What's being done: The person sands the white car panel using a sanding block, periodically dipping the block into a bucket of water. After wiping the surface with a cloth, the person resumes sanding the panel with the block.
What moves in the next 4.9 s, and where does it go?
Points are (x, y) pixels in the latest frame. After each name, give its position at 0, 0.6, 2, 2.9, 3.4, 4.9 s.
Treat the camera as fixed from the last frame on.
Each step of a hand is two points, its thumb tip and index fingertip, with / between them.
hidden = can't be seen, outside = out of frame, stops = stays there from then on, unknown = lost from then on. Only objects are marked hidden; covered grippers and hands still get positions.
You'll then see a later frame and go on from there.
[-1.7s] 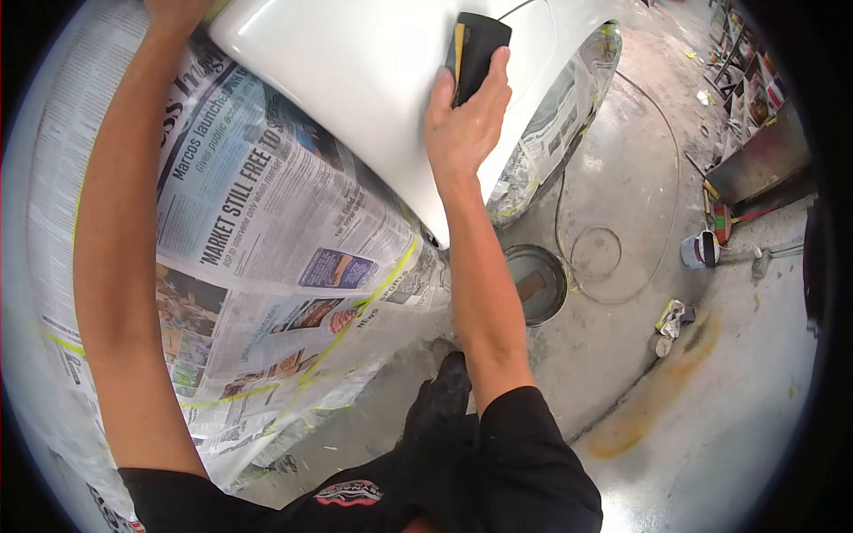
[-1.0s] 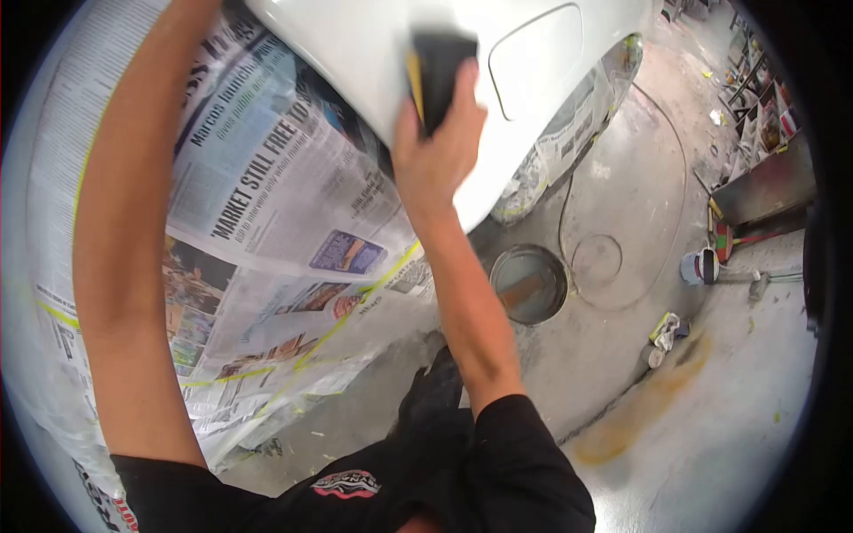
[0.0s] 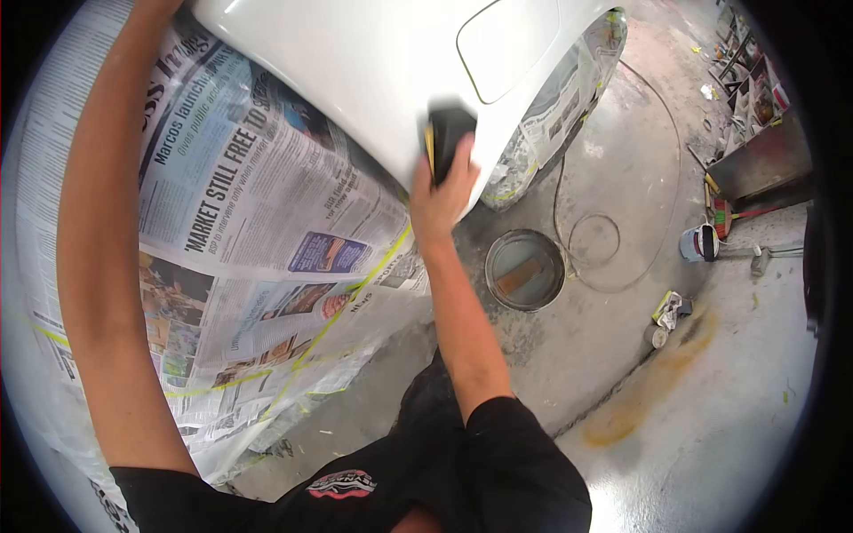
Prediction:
black sanding block with yellow sandpaper: hidden (470, 125) hidden (456, 103) (464, 96) hidden

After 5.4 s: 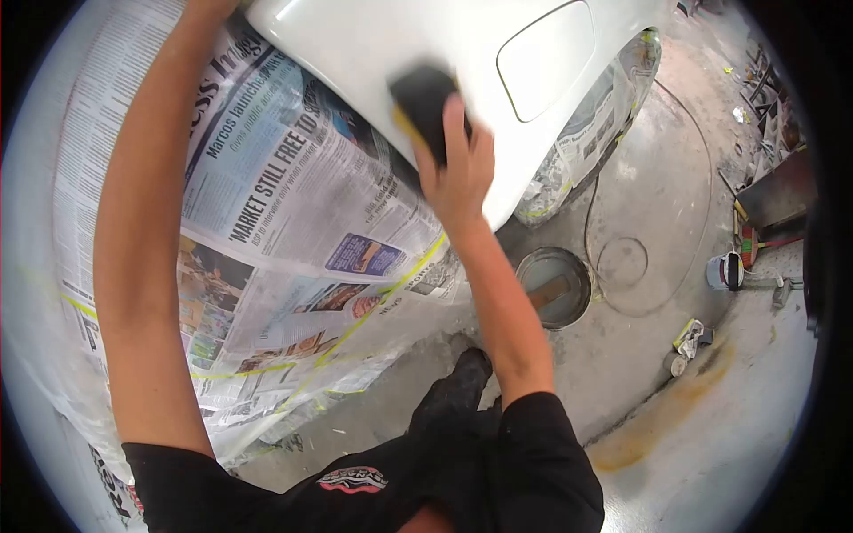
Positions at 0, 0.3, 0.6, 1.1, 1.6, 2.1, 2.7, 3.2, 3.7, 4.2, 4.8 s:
black sanding block with yellow sandpaper: (428, 109) (372, 34) (409, 125) (460, 19) (467, 67) (445, 113) (534, 39) (464, 62) (421, 99) outside (477, 76)
right hand: (417, 165)/(445, 127) (374, 80)/(396, 14) (400, 149)/(406, 106) (443, 63)/(493, 19) (438, 102)/(499, 68) (438, 119)/(490, 86) (497, 65)/(553, 43) (442, 87)/(499, 55) (417, 107)/(467, 64) outside (453, 97)/(510, 66)

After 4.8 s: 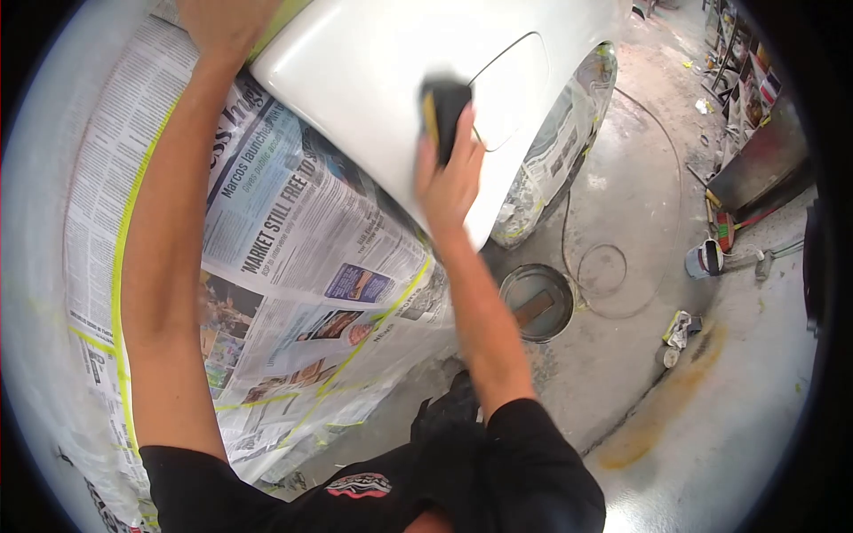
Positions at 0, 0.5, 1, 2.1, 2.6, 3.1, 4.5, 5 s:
black sanding block with yellow sandpaper: (445, 117) (414, 181) (420, 195) (427, 200) (469, 153) (454, 120) hidden (389, 128)
right hand: (426, 137)/(473, 106) (409, 198)/(435, 166) (412, 199)/(438, 169) (421, 201)/(465, 177) (447, 176)/(491, 155) (431, 149)/(483, 121) unknown

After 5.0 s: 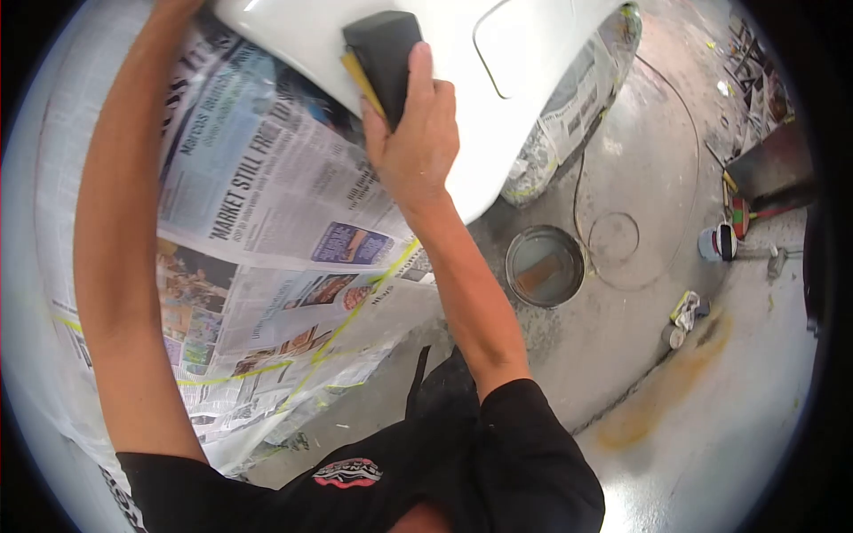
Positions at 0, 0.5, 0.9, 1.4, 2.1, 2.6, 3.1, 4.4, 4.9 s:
black sanding block with yellow sandpaper: (384, 63) (441, 171) (443, 161) (522, 113) (508, 116) (559, 98) (486, 127) hidden (493, 66)
right hand: (376, 117)/(428, 60) (429, 186)/(469, 162) (435, 160)/(477, 138) (496, 118)/(541, 116) (487, 117)/(532, 120) (532, 101)/(569, 111) (464, 140)/(510, 129) unknown

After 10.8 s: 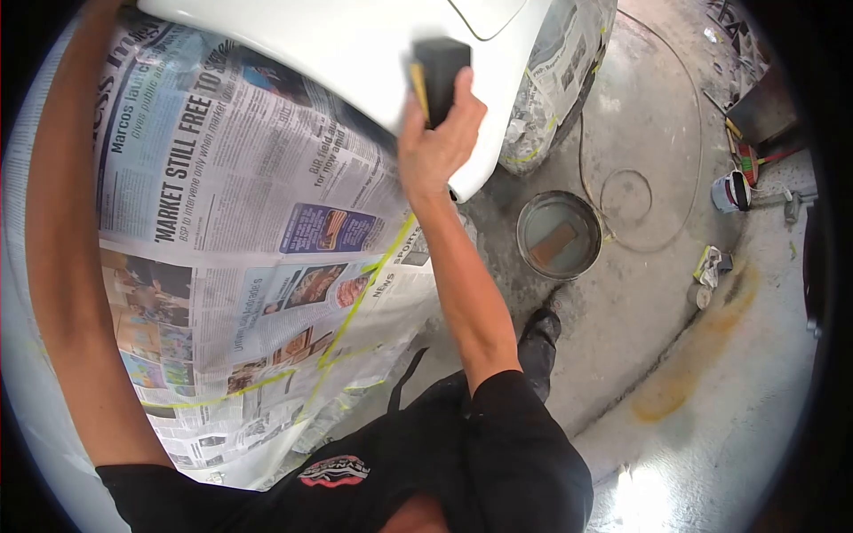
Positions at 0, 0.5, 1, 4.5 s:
black sanding block with yellow sandpaper: (440, 79) (378, 48) (509, 74) hidden
right hand: (417, 108)/(472, 83) (386, 96)/(437, 53) (482, 82)/(532, 72) unknown

